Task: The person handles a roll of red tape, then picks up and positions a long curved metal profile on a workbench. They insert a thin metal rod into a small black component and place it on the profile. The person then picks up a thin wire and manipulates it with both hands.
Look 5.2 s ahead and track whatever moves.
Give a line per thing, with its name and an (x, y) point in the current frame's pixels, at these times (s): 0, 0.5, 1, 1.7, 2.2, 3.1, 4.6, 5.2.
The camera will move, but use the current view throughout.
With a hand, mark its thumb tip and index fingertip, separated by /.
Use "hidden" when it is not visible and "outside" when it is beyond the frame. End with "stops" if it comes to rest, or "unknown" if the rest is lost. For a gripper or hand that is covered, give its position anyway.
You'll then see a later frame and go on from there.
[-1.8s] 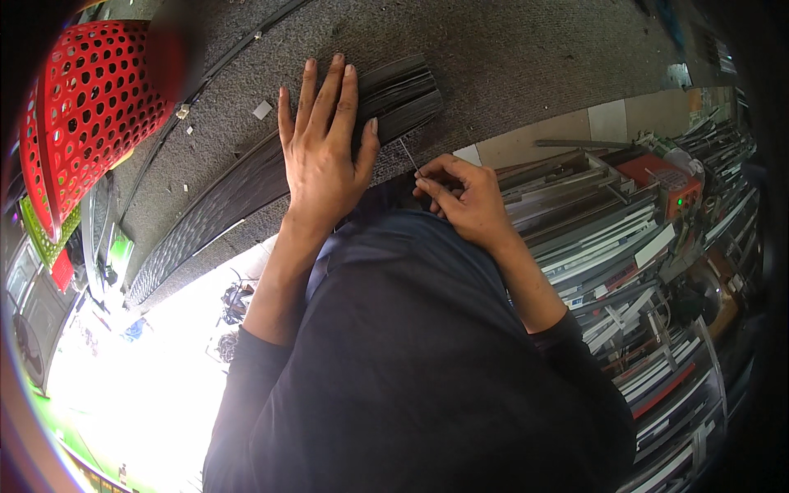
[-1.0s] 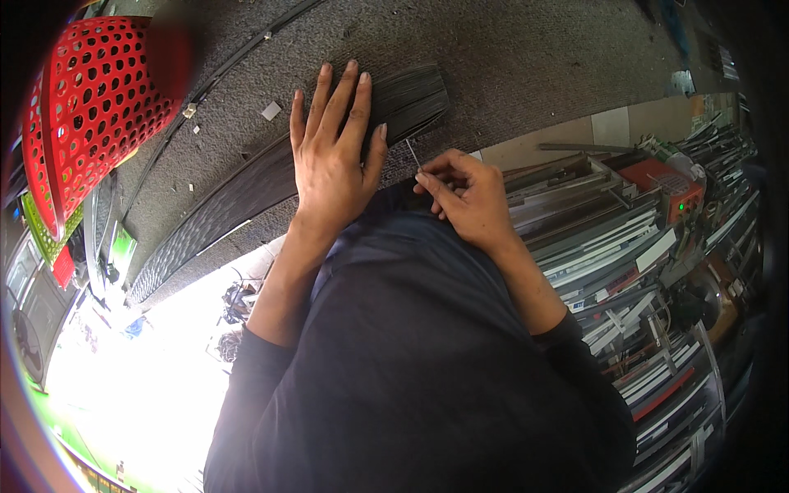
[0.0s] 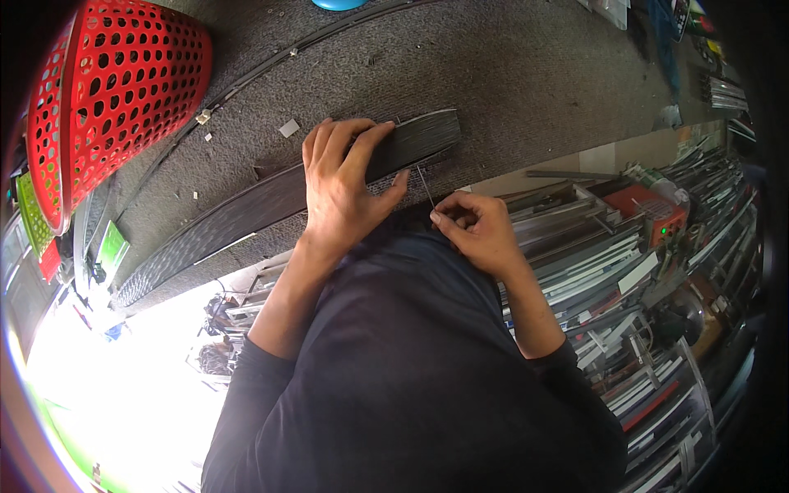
bundle of long dark slats: (259, 207) (258, 219) (259, 218) (273, 220) (287, 196) (398, 135) (394, 137) (401, 134)
thin metal rod: (427, 187) (396, 123) (392, 120) (422, 90) (469, 77) hidden (541, 55) (539, 54)
left hand: (396, 171)/(388, 126) (402, 175)/(395, 139) (398, 168)/(391, 138) (424, 155)/(422, 121) (471, 136)/(467, 107) (543, 100)/(540, 70) (359, 83)/(302, 64) (362, 83)/(300, 65)
right hand: (435, 217)/(437, 212) (426, 189)/(426, 192) (437, 178)/(435, 177) (450, 150)/(446, 91) (512, 184)/(532, 160) (600, 82)/(603, 75) (585, 72)/(588, 70) (584, 73)/(586, 72)

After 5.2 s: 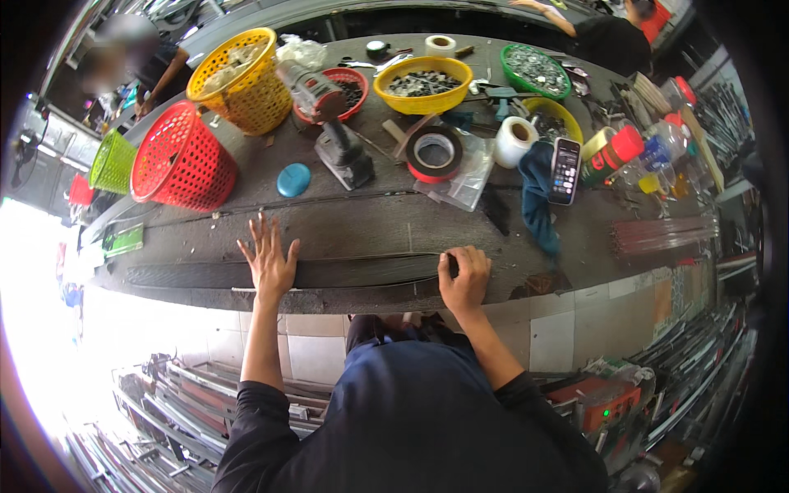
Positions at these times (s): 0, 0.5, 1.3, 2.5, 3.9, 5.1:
bundle of long dark slats: (296, 274) (297, 273) (253, 269) (241, 268) (260, 265) (255, 266)
left hand: (296, 241)/(272, 217) (297, 241)/(276, 216) (314, 233)/(291, 208) (311, 231)/(293, 206) unknown
right hand: (442, 255)/(449, 255) (444, 255)/(450, 255) (397, 223)/(396, 220) (392, 218)/(394, 216) (422, 209)/(421, 209) (423, 213)/(423, 216)

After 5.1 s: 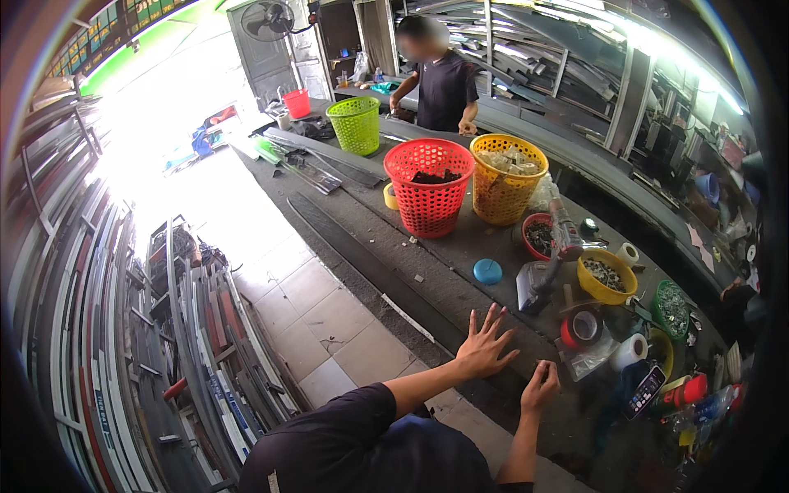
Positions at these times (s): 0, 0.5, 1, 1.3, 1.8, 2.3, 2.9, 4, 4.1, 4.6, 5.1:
left hand: (515, 355)/(515, 327) (501, 399)/(520, 368) (499, 403)/(523, 369) (498, 403)/(521, 373) (499, 402)/(520, 375) (501, 402)/(520, 376) (501, 400)/(516, 380) (496, 406)/(517, 377) stops
right hand: (545, 361)/(540, 364) (542, 361)/(538, 365) (541, 361)/(537, 365) (539, 361)/(537, 366) (539, 361)/(537, 365) (546, 367)/(543, 369) (511, 401)/(530, 388) stops

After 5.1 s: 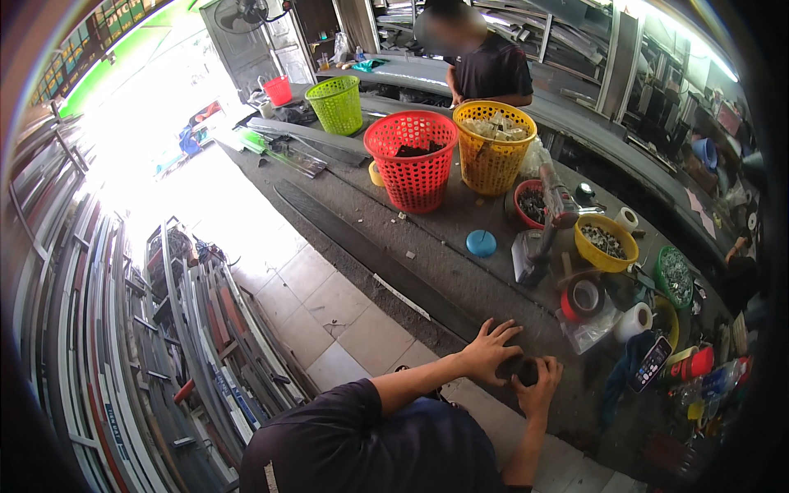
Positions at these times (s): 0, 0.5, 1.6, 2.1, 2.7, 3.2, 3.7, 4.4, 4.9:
bundle of long dark slats: (401, 279) (405, 281) (434, 303) (435, 305) (426, 298) (415, 294) (417, 295) (417, 294) (425, 299)
right hand: (509, 376)/(531, 363) (508, 374)/(530, 361) (501, 371)/(522, 353) (516, 366)/(529, 351) (597, 268)/(597, 264) (584, 233)/(584, 228) (588, 225)/(591, 223) (588, 238)/(592, 232) (600, 237)/(592, 243)

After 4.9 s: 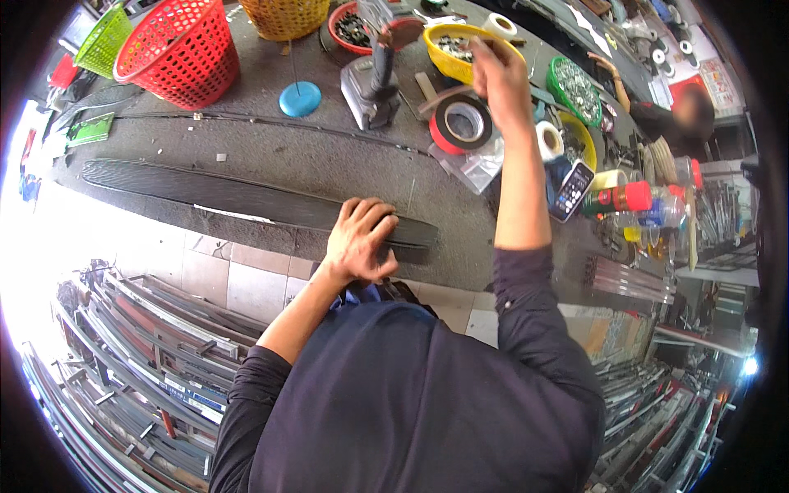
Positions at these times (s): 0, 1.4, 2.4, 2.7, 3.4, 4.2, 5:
bundle of long dark slats: (259, 201) (264, 196) (263, 203) (265, 201) (269, 191) stops
thin metal rod: (409, 203) (435, 165) hidden hidden hidden hidden hidden
small black component: hidden (446, 181) (456, 189) (454, 227) (449, 243) (443, 251) (432, 246)
left hand: (391, 254)/(394, 219) (382, 223)/(398, 191) (383, 238)/(393, 214) (383, 235)/(396, 213) (379, 216)/(396, 190) (385, 219)/(394, 193) (390, 210)/(388, 182)
right hand: (468, 49)/(457, 58) (426, 177)/(430, 174) (439, 178)/(436, 179) (448, 224)/(452, 211) (446, 236)/(456, 221) (437, 244)/(446, 227) (426, 239)/(432, 231)

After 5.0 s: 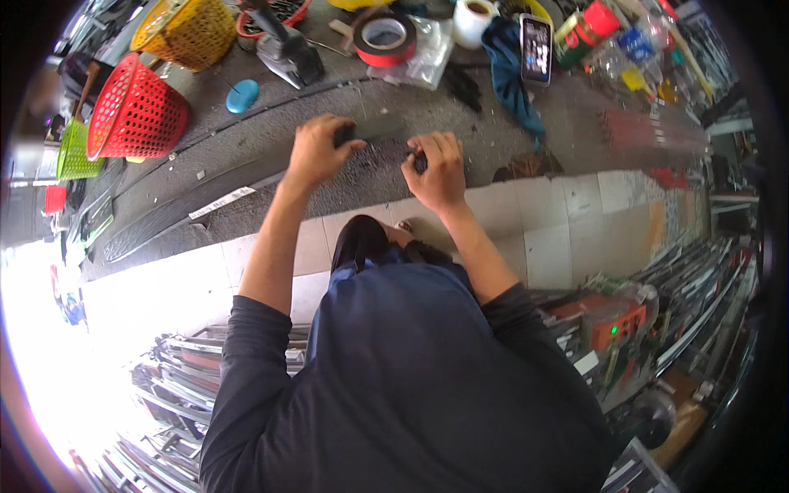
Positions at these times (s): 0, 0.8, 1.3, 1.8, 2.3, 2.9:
bundle of long dark slats: (243, 177) (190, 163) (207, 177) (234, 169) (258, 168) (258, 191)
left hand: (363, 146)/(351, 124) (326, 125)/(318, 104) (335, 143)/(330, 117) (359, 134)/(346, 117) (370, 129)/(355, 117) (363, 161)/(351, 124)
right hand: (411, 158)/(413, 147) (412, 150)/(413, 144) (413, 150)/(415, 144) (421, 146)/(421, 141) (424, 155)/(423, 150) (494, 42)/(505, 36)

